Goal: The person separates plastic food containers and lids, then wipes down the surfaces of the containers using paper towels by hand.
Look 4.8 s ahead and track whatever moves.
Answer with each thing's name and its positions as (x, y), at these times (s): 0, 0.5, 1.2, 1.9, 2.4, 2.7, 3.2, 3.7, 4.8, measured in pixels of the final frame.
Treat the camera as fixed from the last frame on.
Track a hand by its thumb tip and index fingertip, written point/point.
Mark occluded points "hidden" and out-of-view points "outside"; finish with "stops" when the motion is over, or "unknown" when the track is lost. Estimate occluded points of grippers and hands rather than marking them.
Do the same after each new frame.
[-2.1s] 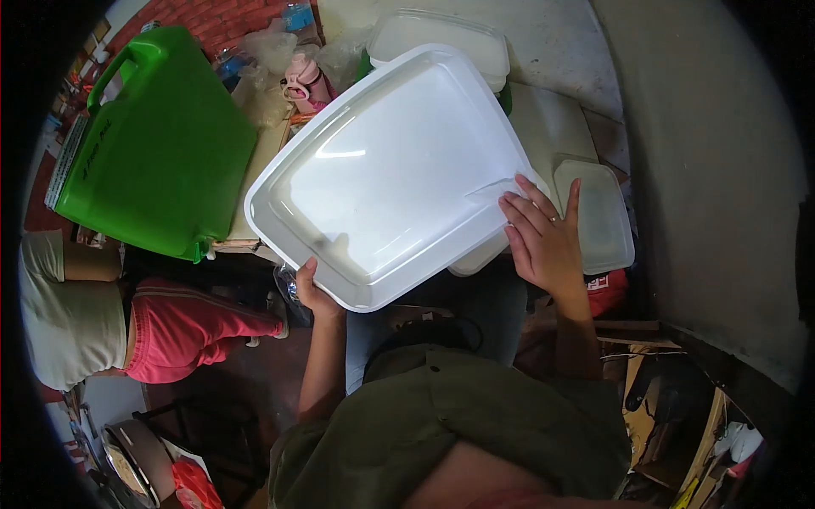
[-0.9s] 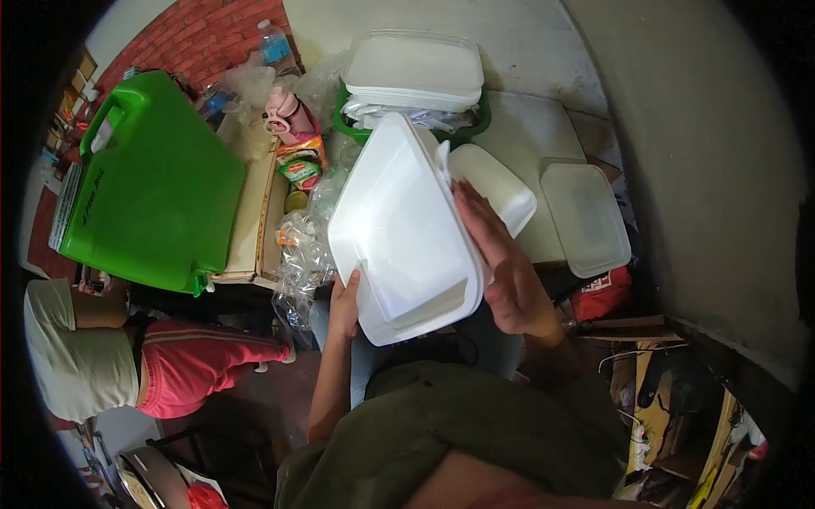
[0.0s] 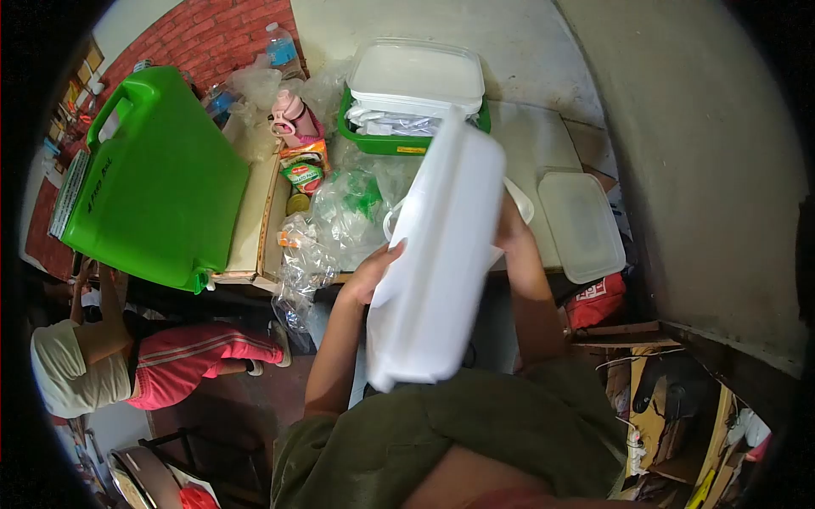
white rectangular plastic container: (436, 252) (471, 179) (340, 179) (429, 172) (450, 176) (457, 198) (475, 212) (459, 180) (423, 231)
white paper towel: hidden hidden (436, 249) (489, 100) (506, 121) (513, 130) hidden hidden (527, 218)
left hand: (402, 244)/(409, 242) (421, 214)/(432, 215) (391, 208)/(395, 200) (390, 223)/(374, 223) (400, 212)/(388, 210) (401, 222)/(389, 218) (414, 224)/(402, 217) (384, 207)/(376, 204) (344, 259)/(341, 245)
right hand: (494, 162)/(445, 178) (468, 208)/(437, 205) (448, 255)/(432, 228) (549, 219)/(513, 111) (501, 215)/(446, 203) (574, 233)/(516, 202) (539, 219)/(484, 199) (477, 240)/(443, 235) (534, 222)/(525, 219)

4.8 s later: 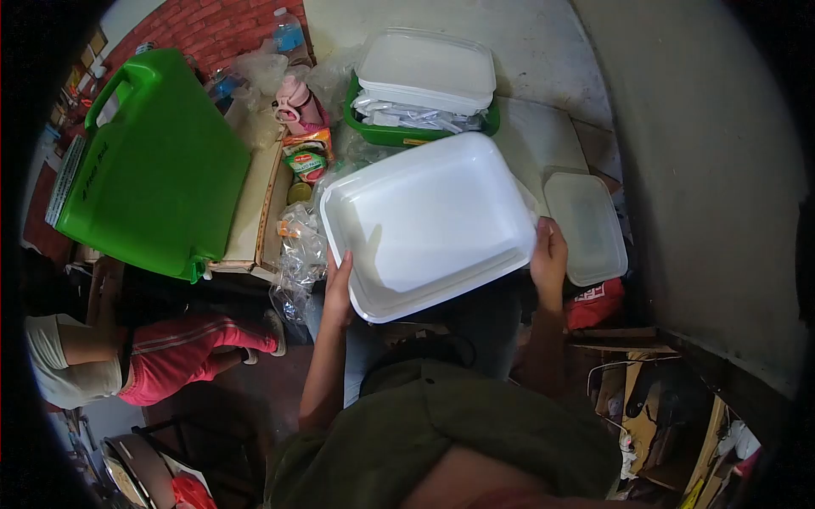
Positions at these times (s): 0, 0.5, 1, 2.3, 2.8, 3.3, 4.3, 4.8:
white rectangular plastic container: (428, 227) (381, 244) (376, 249) (423, 59) (429, 68) stops
white rectangular plastic container: (468, 177) (468, 177) (468, 177) (468, 177) (468, 177) (468, 177) (474, 222) (475, 227)
white paper towel: (535, 219) (513, 135) hidden hidden hidden (493, 99) (499, 273) (503, 281)
translucent plastic lid: (427, 62) (427, 62) (421, 53) (518, 51) (448, 43) (425, 56) (430, 61) (430, 61)
left hand: (346, 252)/(343, 237) (302, 278)/(298, 260) (299, 295)/(293, 265) (383, 37)/(385, 41) (360, 84)/(344, 75) (390, 286)/(386, 279) (395, 227)/(384, 211) (400, 234)/(389, 217)
right hand: (542, 223)/(532, 219) (501, 130)/(512, 118) (465, 93)/(464, 83) (569, 127)/(571, 122) (499, 91)/(494, 83) (477, 94)/(484, 89) (501, 249)/(510, 256) (502, 253)/(507, 259)

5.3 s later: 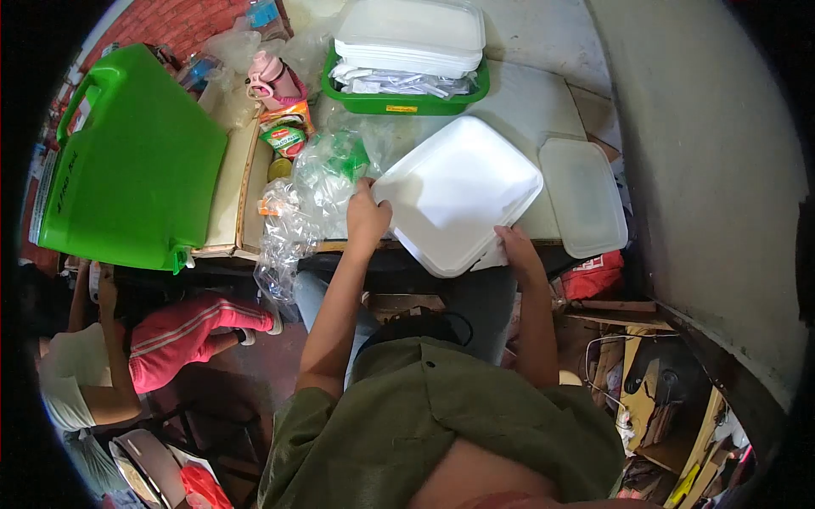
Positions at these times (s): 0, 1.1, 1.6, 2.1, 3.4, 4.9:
white rectangular plastic container: (456, 196) (424, 216) (435, 221) (440, 211) (432, 214) (423, 229)
white paper towel: (492, 256) (471, 134) (452, 128) (372, 210) (277, 210) (324, 149)
left hand: (383, 205)/(369, 180) (355, 262)/(336, 237) (379, 272)/(354, 240) (371, 251)/(349, 224) (325, 246)/(349, 221) (330, 245)/(342, 223)
right hand: (496, 226)/(493, 221) (486, 144)/(488, 131) (445, 139)/(454, 123) (380, 247)/(367, 231) (292, 210)/(283, 203) (344, 152)/(332, 153)

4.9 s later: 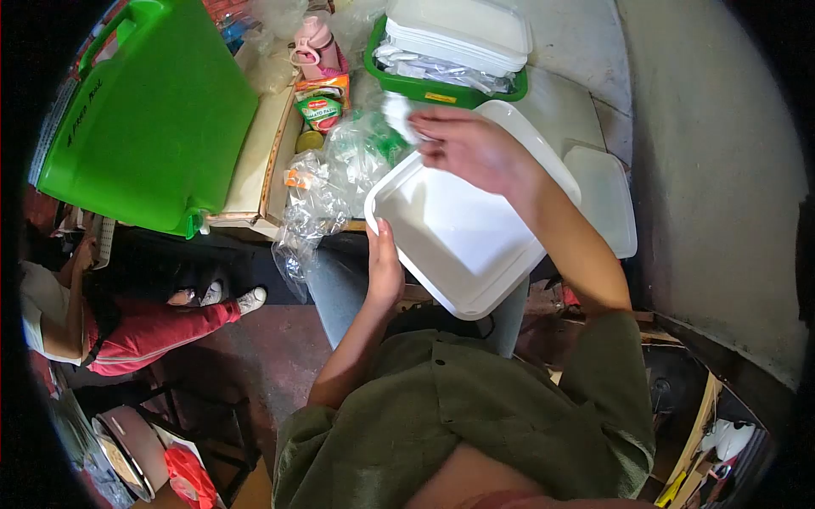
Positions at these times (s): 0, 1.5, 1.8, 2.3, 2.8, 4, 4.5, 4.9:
white rectangular plastic container: (471, 214) (456, 242) (460, 259) stops
white paper towel: (401, 117) (412, 165) (302, 203) hidden hidden hidden hidden (386, 154)
left hand: (376, 220)/(384, 200) (376, 239)/(378, 222) (395, 247)/(393, 228) (393, 250)/(393, 230) stops
right hand: (424, 123)/(408, 123) (424, 170)/(426, 165) (302, 210)/(304, 202) (339, 159)/(336, 158) (330, 162)/(328, 161) (371, 156)/(372, 151) (376, 148)/(378, 148) (389, 147)/(388, 144)

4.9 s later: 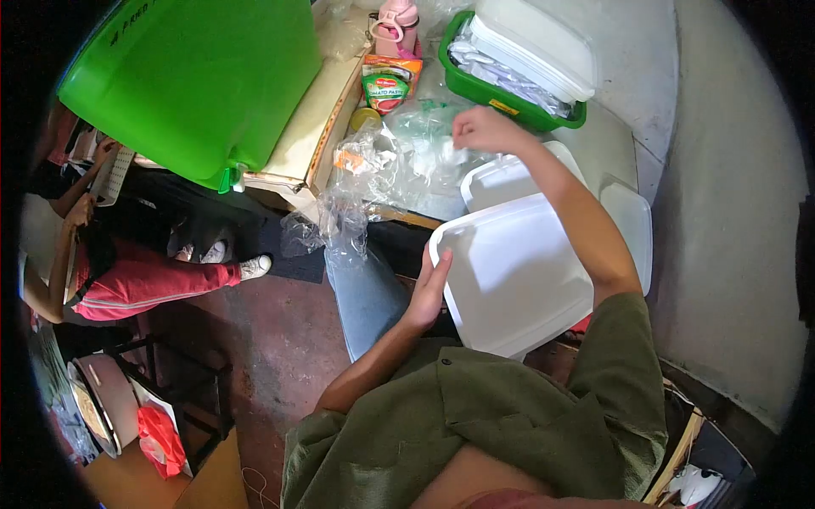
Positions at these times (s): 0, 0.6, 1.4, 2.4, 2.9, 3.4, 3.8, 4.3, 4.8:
white rectangular plastic container: (514, 270) (524, 252) (532, 250) (531, 218) (530, 209) (533, 211) (545, 216) (561, 219) (551, 236)
white paper towel: (455, 151) (502, 216) (545, 202) (590, 193) (515, 280) (486, 250) (488, 205) (489, 192) (490, 180)
left hand: (447, 250)/(448, 235) (442, 240)/(446, 220) (458, 252)/(450, 226) (448, 237)/(441, 209) (449, 227)/(436, 196) (440, 231)/(447, 210) (475, 233)/(478, 203) (459, 224)/(461, 189) (452, 227)/(468, 204)
right hand: (460, 146)/(458, 142) (504, 259)/(506, 224) (516, 240)/(537, 200) (553, 219)/(585, 193) (484, 326)/(497, 291) (483, 301)/(481, 248) (465, 285)/(490, 212) (480, 271)/(478, 244) (506, 243)/(485, 206)

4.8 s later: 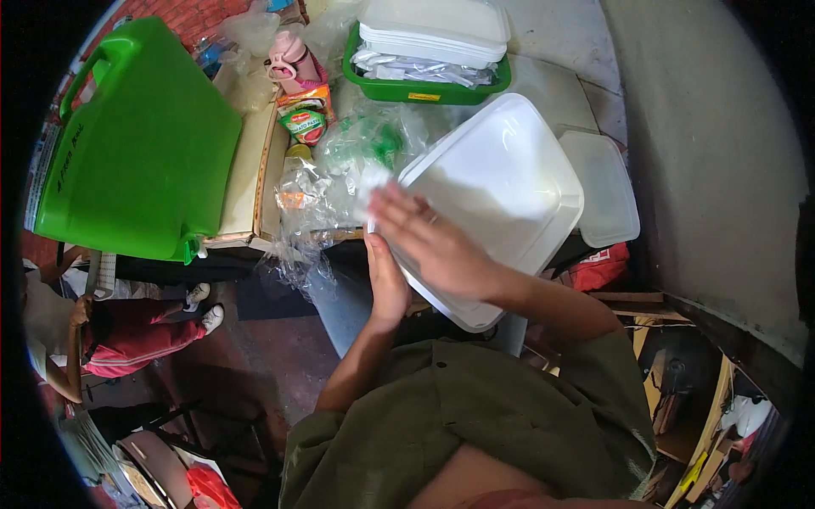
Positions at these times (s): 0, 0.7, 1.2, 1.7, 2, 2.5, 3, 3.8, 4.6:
white rectangular plastic container: (478, 211) (471, 199) (445, 186) (413, 186) (408, 210) (419, 219) (397, 189) (454, 210) (484, 228)
white paper towel: (376, 182) (451, 142) (377, 240) (462, 232) (500, 193) (481, 123) (494, 149) (529, 110) (494, 91)
left hand: (366, 236)/(385, 208) (366, 238)/(378, 212) (340, 219)/(352, 200) (306, 223)/(311, 197) (289, 215)/(308, 194) (312, 200)/(325, 190) (265, 205)/(290, 188) (326, 221)/(349, 214) (403, 207)/(405, 203)
right hand: (419, 236)/(373, 210) (444, 156)/(453, 113) (420, 273)/(380, 244) (499, 255)/(450, 247) (519, 211)/(489, 206) (498, 150)/(470, 137) (533, 180)/(499, 160) (623, 151)/(533, 134) (559, 95)/(504, 111)

